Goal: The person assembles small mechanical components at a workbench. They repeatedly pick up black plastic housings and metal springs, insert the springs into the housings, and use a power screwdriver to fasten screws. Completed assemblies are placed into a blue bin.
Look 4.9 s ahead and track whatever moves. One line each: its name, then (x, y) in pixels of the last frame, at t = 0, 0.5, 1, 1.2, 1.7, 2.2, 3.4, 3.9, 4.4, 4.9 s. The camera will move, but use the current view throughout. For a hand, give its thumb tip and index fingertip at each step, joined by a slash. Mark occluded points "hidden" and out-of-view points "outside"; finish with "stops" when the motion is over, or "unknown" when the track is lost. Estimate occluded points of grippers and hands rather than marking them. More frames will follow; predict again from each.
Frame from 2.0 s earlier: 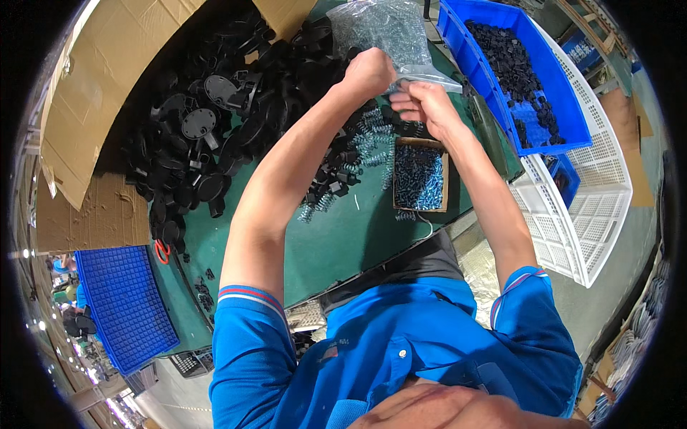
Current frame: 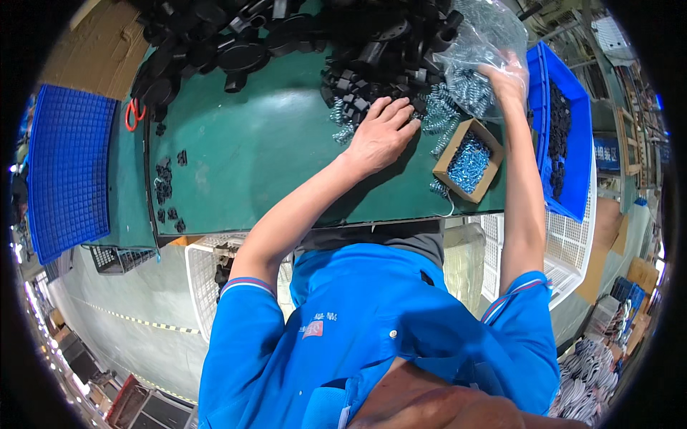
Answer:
clear plastic bag of springs: (483, 51) (483, 103) stops
black oval plastic housing: (243, 57) (243, 57) (243, 57) (255, 83) (272, 108) (272, 108) (291, 121) (300, 169) (381, 198) (381, 198)
black oval plastic housing: hidden hidden hidden (192, 88) (241, 180) stops
small blue screw: hidden hidden hidden hidden hidden hidden hidden hidden (492, 162) (506, 240)
left hand: (407, 136)/(417, 123) (325, 75)/(323, 52) (248, 13)/outside (267, 40)/(256, 18) (135, 74)/(131, 76) (179, 66)/(176, 61) (302, 137)/(289, 106) (278, 174)/(279, 159) (359, 204)/(336, 189) (352, 113)/(333, 101)
right hand: (476, 62)/(493, 50) (417, 99)/(436, 70) (415, 118)/(438, 58) (417, 109)/(435, 53) (422, 109)/(436, 57) (423, 109)/(437, 60) (509, 197)/(511, 192) (461, 166)/(460, 165) (491, 162)/(492, 160) (508, 240)/(508, 239)

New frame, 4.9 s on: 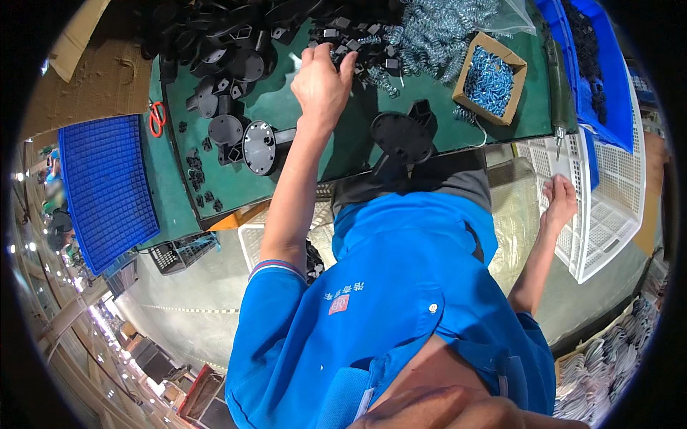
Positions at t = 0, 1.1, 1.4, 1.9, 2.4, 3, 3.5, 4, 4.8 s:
black oval plastic housing: (403, 136) (403, 136) (403, 136) (403, 136) (403, 136) (413, 137) (416, 140) (413, 138) (407, 168)
metal coil spring: hidden (354, 91) (370, 96) (366, 89) (364, 92) (418, 108) hidden hidden hidden
small black plastic block: hidden hidden hidden hidden (398, 60) (452, 108) (431, 106) (418, 109) (413, 122)
small blue screw: (557, 176) (565, 153) hidden hidden hidden hidden hidden hidden hidden
left hand: (354, 59)/(333, 53) (351, 97)/(354, 91) (368, 105)/(366, 81) (354, 91)/(355, 90) (358, 95)/(360, 88) (419, 115)/(416, 103) (419, 116)/(412, 107) (405, 126)/(392, 89) (386, 128)/(406, 120)
right hand: (559, 176)/(559, 175) (563, 155)/(573, 150) (430, 104)/(432, 82) (372, 92)/(377, 88) (398, 67)/(401, 54) (450, 118)/(451, 96) (437, 117)/(433, 98) (428, 120)/(417, 100) (412, 131)/(414, 117)

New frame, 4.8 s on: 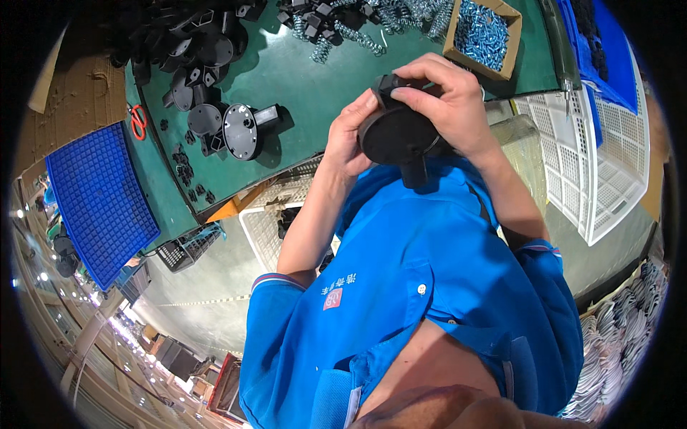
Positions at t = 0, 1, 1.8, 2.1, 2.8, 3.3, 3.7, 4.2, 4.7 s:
black oval plastic housing: (400, 133) (374, 106) (368, 102) (371, 98) (371, 94) (375, 93) (375, 93) (374, 94) (302, 200)
dark green power screwdriver: (560, 45) (560, 45) (560, 45) (556, 29) (515, 3) outside (453, 18) (614, 49) (556, 41)
small blue screw: hidden hidden hidden hidden (422, 81) (388, 79) (391, 80) (411, 75) hidden
left hand: (372, 93)/(394, 82) (390, 100)/(384, 74) (396, 97)/(395, 69) (400, 95)/(396, 69) (405, 89)/(398, 69) (408, 89)/(403, 68) (408, 86)/(400, 75) (402, 92)/(397, 70) (313, 184)/(301, 165)
right hand: (401, 92)/(402, 77) (412, 86)/(399, 78) (427, 92)/(422, 61) (538, 38)/(567, 33) (497, 13)/outside (431, 50)/outside (400, 57)/outside (543, 26)/outside (498, 31)/(500, 19)

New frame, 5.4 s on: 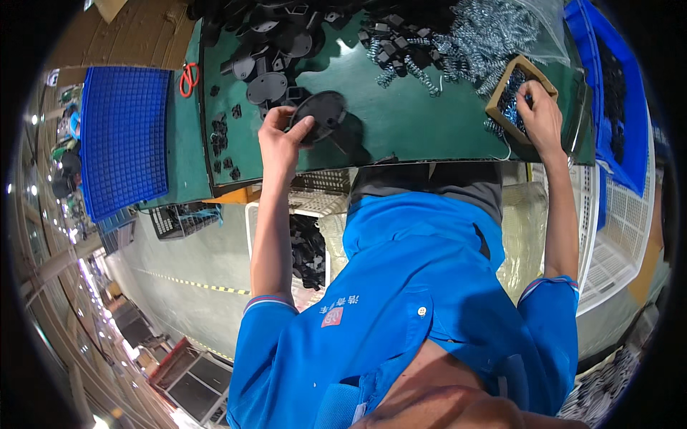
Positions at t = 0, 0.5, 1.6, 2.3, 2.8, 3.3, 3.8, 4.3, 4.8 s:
black oval plastic housing: (318, 117) (428, 137) (428, 137) (428, 137) (428, 137) (428, 137) (436, 136) (436, 138) (436, 172)
small black plastic block: hidden hidden hidden (364, 44) (372, 53) (436, 109) (469, 107) (451, 103) (448, 128)
small blue screw: (526, 97) (575, 205) (550, 190) (553, 189) hidden hidden hidden hidden hidden
left hand: (313, 116)/(304, 112) (415, 105)/(418, 93) (439, 104)/(440, 92) (371, 50)/(362, 42) (368, 64)/(366, 47) (425, 123)/(429, 82) (433, 125)/(426, 96) (432, 119)/(426, 100) (419, 137)/(437, 133)
right hand: (520, 95)/(525, 95) (579, 202)/(577, 201) (547, 196)/(552, 193) (552, 194)/(555, 188) (565, 180)/(568, 169) (437, 130)/(446, 108) (471, 115)/(478, 102) (447, 110)/(453, 97) (442, 137)/(448, 120)

